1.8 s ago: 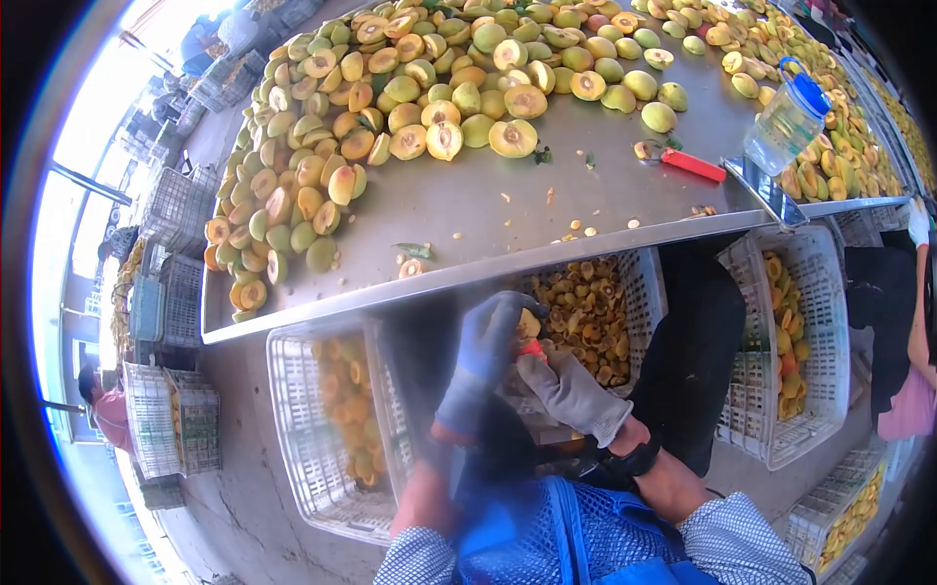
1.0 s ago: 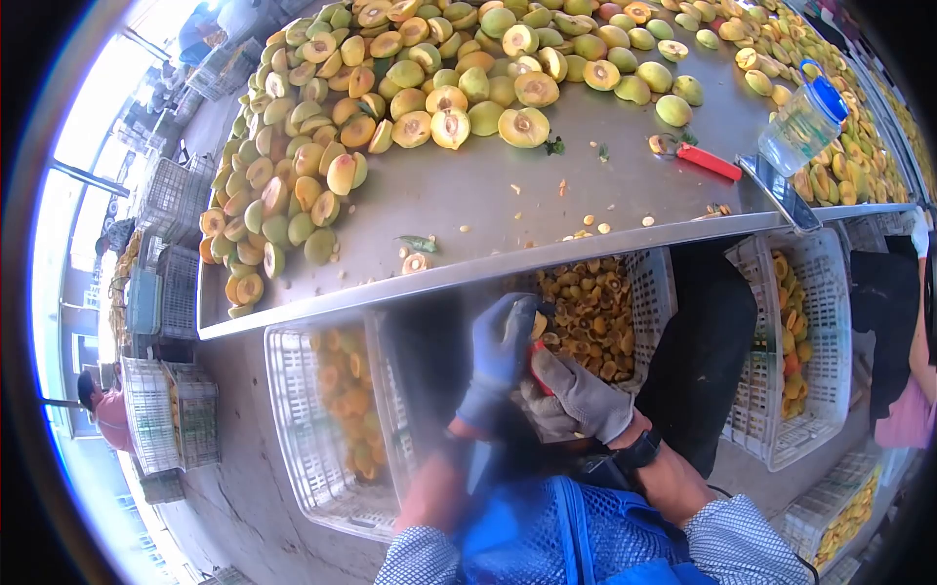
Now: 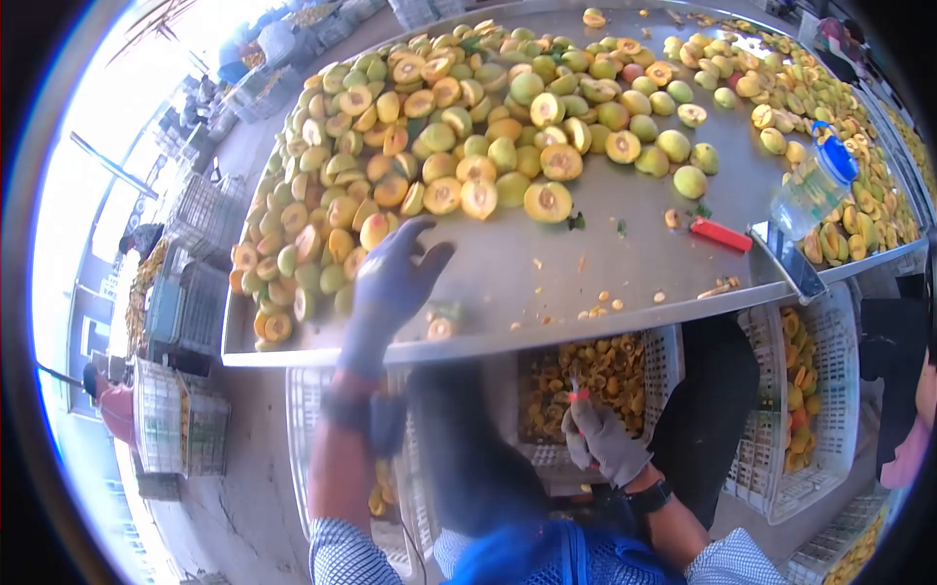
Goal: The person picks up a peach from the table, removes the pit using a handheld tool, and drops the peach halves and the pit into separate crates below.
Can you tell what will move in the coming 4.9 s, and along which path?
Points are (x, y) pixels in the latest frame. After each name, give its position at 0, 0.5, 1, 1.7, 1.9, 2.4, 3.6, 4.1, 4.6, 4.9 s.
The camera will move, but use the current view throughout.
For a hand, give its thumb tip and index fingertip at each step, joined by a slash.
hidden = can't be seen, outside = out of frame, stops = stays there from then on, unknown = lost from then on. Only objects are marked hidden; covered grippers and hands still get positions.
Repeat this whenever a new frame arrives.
red-handled pitting tool: (578, 396) (584, 402) (555, 390) (559, 404) (561, 406) (556, 427) (590, 406) (592, 352) (573, 390) (568, 400)
pale yellow peach half: (479, 197) (480, 241) (542, 362) (551, 381) (529, 386) (525, 406) hidden hidden hidden hidden
large yellow-green peach half: (548, 202) (548, 202) (548, 202) (548, 202) (548, 202) (548, 202) (546, 202) (544, 313) (562, 359) (563, 370)
left hand: (442, 256)/(427, 231) (496, 249)/(480, 213) (511, 344)/(538, 330) (543, 360)/(554, 358) (536, 373)/(543, 366) (555, 402)/(552, 398) (539, 211)/(515, 178) (541, 304)/(540, 274) (537, 352)/(552, 339) (559, 353)/(560, 350)
right hand: (578, 405)/(573, 432) (581, 412)/(572, 432) (542, 409)/(545, 397) (535, 428)/(533, 420) (544, 423)/(544, 430) (544, 462)/(542, 445) (584, 422)/(579, 441) (577, 369)/(577, 362) (559, 404)/(569, 391) (555, 412)/(554, 408)

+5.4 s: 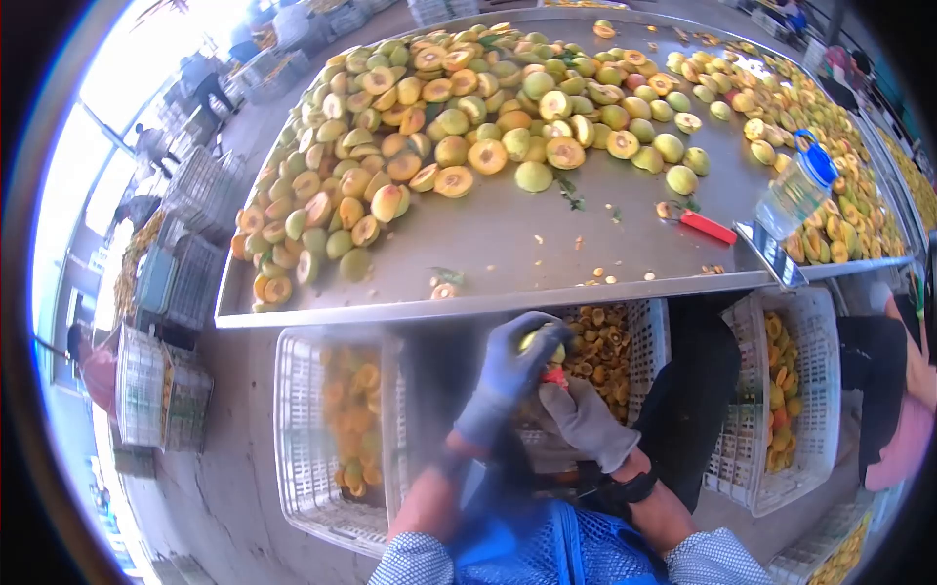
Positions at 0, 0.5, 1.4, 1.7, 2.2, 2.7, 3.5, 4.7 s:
red-handled pitting tool: (553, 376) (543, 391) (576, 372) (555, 379) (554, 328) (565, 360) (548, 377) (540, 381)
large yellow-green peach half: (543, 347) (528, 352) (381, 351) hidden hidden hidden hidden hidden
orange-yellow peach half: (366, 231) (366, 231) (366, 231) (369, 224) (519, 326) (527, 355) (545, 354) (541, 362)
peach pit with flesh: hidden hidden (573, 349) (550, 363) (556, 306) (563, 336) hidden hidden
left hand: (560, 332)/(565, 330) (560, 349)/(564, 343) (373, 309)/(375, 307) (380, 230)/(360, 217) (514, 354)/(521, 313) (505, 325)/(523, 325) (520, 331)/(541, 336) (521, 333)/(546, 348)
right hand: (540, 387)/(536, 408) (545, 394)/(537, 425) (584, 369)/(568, 393) (549, 395)/(549, 414) (543, 338)/(527, 348) (556, 373)/(547, 384) (538, 385)/(536, 389) (534, 390)/(527, 407)

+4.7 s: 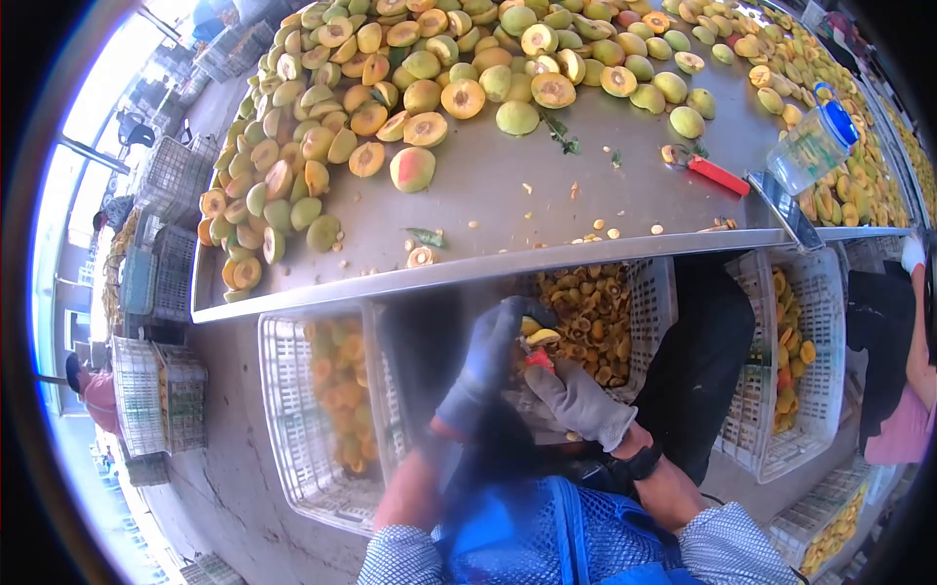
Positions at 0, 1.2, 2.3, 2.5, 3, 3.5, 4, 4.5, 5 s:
red-handled pitting tool: (537, 358) (535, 377) (576, 375) (590, 347) (582, 342) (551, 314) (555, 316) (542, 334) (536, 367)
orange-yellow peach half: (537, 332) (538, 341) (490, 323) (341, 333) hidden hidden hidden hidden hidden
red-blushed peach half: (413, 170) (413, 170) (413, 170) (413, 170) (416, 181) (530, 285) (537, 282) (524, 301) (534, 334)
left hand: (513, 301)/(543, 316) (546, 315)/(556, 345) (442, 288)/(488, 296) (362, 307)/(356, 299) (417, 174)/(415, 153) (492, 261)/(525, 246) (531, 300)/(529, 256) (518, 303)/(538, 262) (561, 319)/(561, 323)
right hand: (531, 371)/(525, 388) (549, 370)/(543, 418) (569, 398)/(583, 390) (572, 368)/(583, 374) (564, 357)/(569, 369) (536, 333)/(541, 318) (544, 330)/(551, 319) (525, 352)/(520, 345) (528, 378)/(520, 401)

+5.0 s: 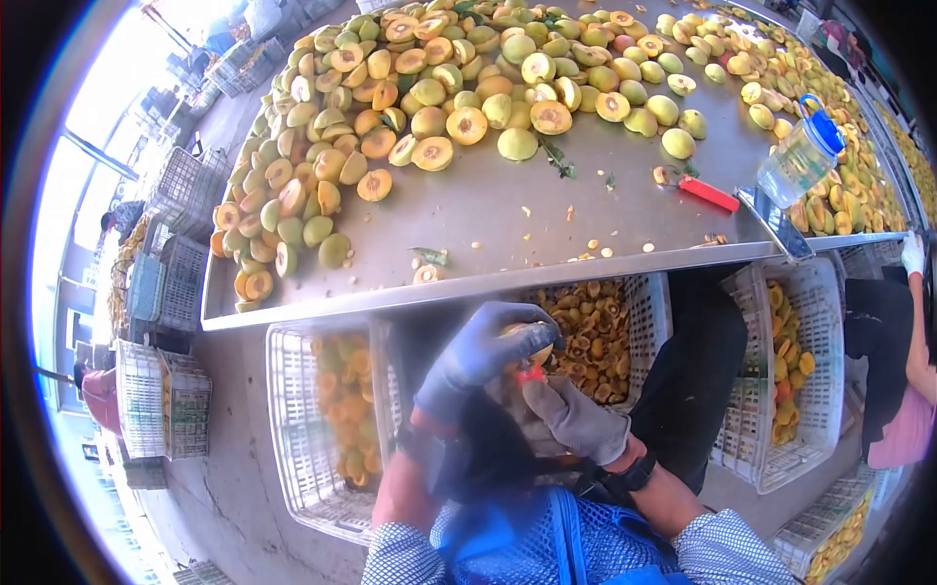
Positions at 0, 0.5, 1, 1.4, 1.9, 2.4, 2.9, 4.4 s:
red-handled pitting tool: (531, 374) (532, 374) (564, 360) (564, 353) (528, 338) (524, 363) (527, 375) (533, 327)
green-skinned peach half: (335, 250) (335, 250) (335, 250) (320, 228) (508, 311) (522, 333) (532, 347) hidden
small orange peach half: (375, 184) (375, 184) (375, 184) (375, 184) (375, 184) (375, 184) (375, 184) (451, 287)
left hand: (554, 329)/(556, 335) (495, 301)/(542, 309) (323, 266)/(310, 255) (345, 246)/(343, 230) (481, 290)/(507, 287) (520, 301)/(529, 326) (542, 320)/(547, 339) (455, 281)/(448, 249)
right hand: (524, 384)/(517, 407) (529, 396)/(529, 416) (559, 372)/(560, 396) (553, 366)/(557, 378) (517, 353)/(529, 342) (513, 377)/(508, 384) (525, 382)/(520, 412) (523, 336)/(525, 335)

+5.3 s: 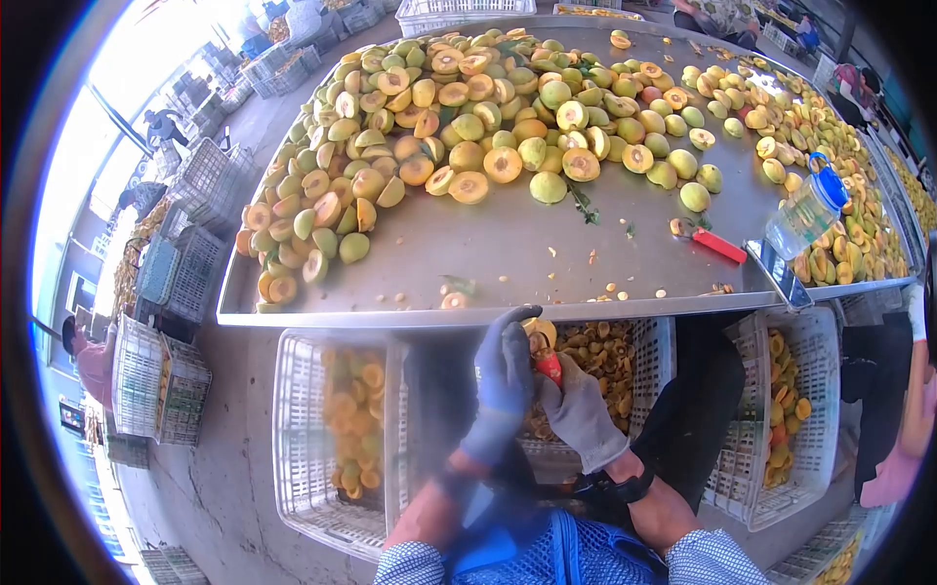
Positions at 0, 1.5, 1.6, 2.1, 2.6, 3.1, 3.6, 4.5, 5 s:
red-handled pitting tool: (549, 366) (569, 412) (596, 392) (575, 390) (570, 353) (565, 357) (560, 363) (552, 373) (541, 398)
yellow-orange peach half: (468, 187) (468, 187) (468, 187) (481, 197) (543, 319) (556, 326) (558, 334) (548, 356) (543, 367)
left hand: (517, 327)/(529, 312) (452, 341)/(462, 341) (410, 330)/(412, 324) (485, 197)/(466, 181) (537, 311)/(541, 286) (525, 308)/(555, 302) (553, 304)/(552, 312) (551, 320)/(546, 314) (564, 360)/(558, 348)
right hand: (538, 378)/(543, 368) (587, 408)/(576, 435) (601, 390)/(586, 418) (564, 409)/(565, 422) (554, 365)/(551, 355) (552, 369)/(566, 363) (555, 375)/(559, 363) (537, 375)/(534, 379) (547, 399)/(524, 419)

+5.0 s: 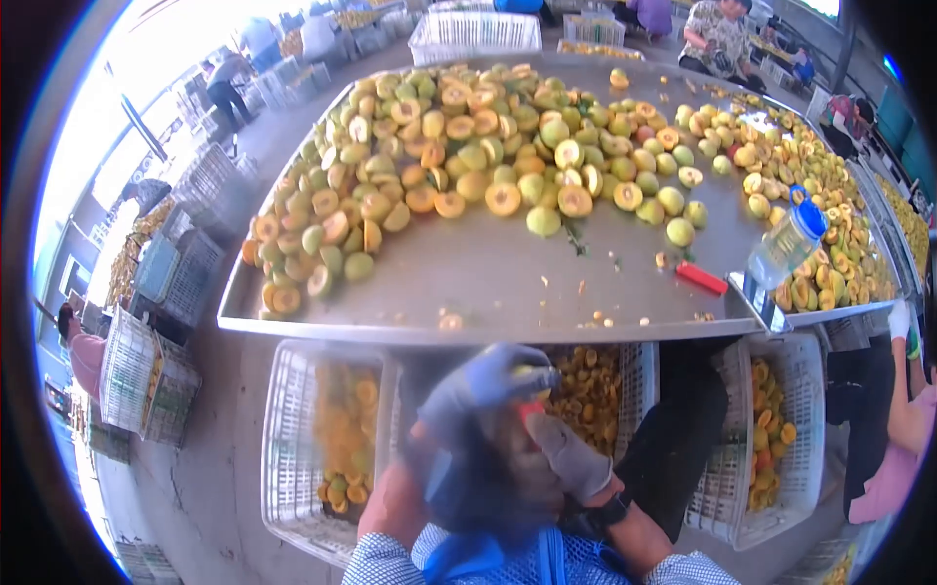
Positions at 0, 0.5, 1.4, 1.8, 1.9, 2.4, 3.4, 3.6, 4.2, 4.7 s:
red-handled pitting tool: (530, 411) (574, 417) (568, 352) (576, 363) (569, 370) (545, 395) (535, 407) (531, 398) (529, 412) (523, 415)
yellow-orange peach half: (533, 383) (430, 375) hidden hidden hidden hidden hidden hidden hidden hidden
orange-fleshed peach half: (397, 218) (397, 218) (503, 329) (539, 371) (533, 373) (528, 374) (532, 385) (522, 380) (528, 392) (509, 387)
left hand: (553, 376)/(547, 367) (430, 376)/(431, 364) (476, 343)/(493, 313) (518, 361)/(531, 342) (505, 359)/(527, 347) (513, 359)/(521, 347) (525, 365)/(528, 366) (514, 366)/(518, 363) (521, 370)/(525, 377) (523, 375)/(518, 375)
right hand: (536, 412)/(514, 431) (575, 417)/(564, 441) (563, 360)/(550, 373) (560, 379)/(551, 375) (552, 382)/(547, 375) (536, 403)/(542, 399) (523, 413)/(521, 423) (521, 405)/(519, 415) (521, 415)/(518, 425) (507, 426)/(510, 440)

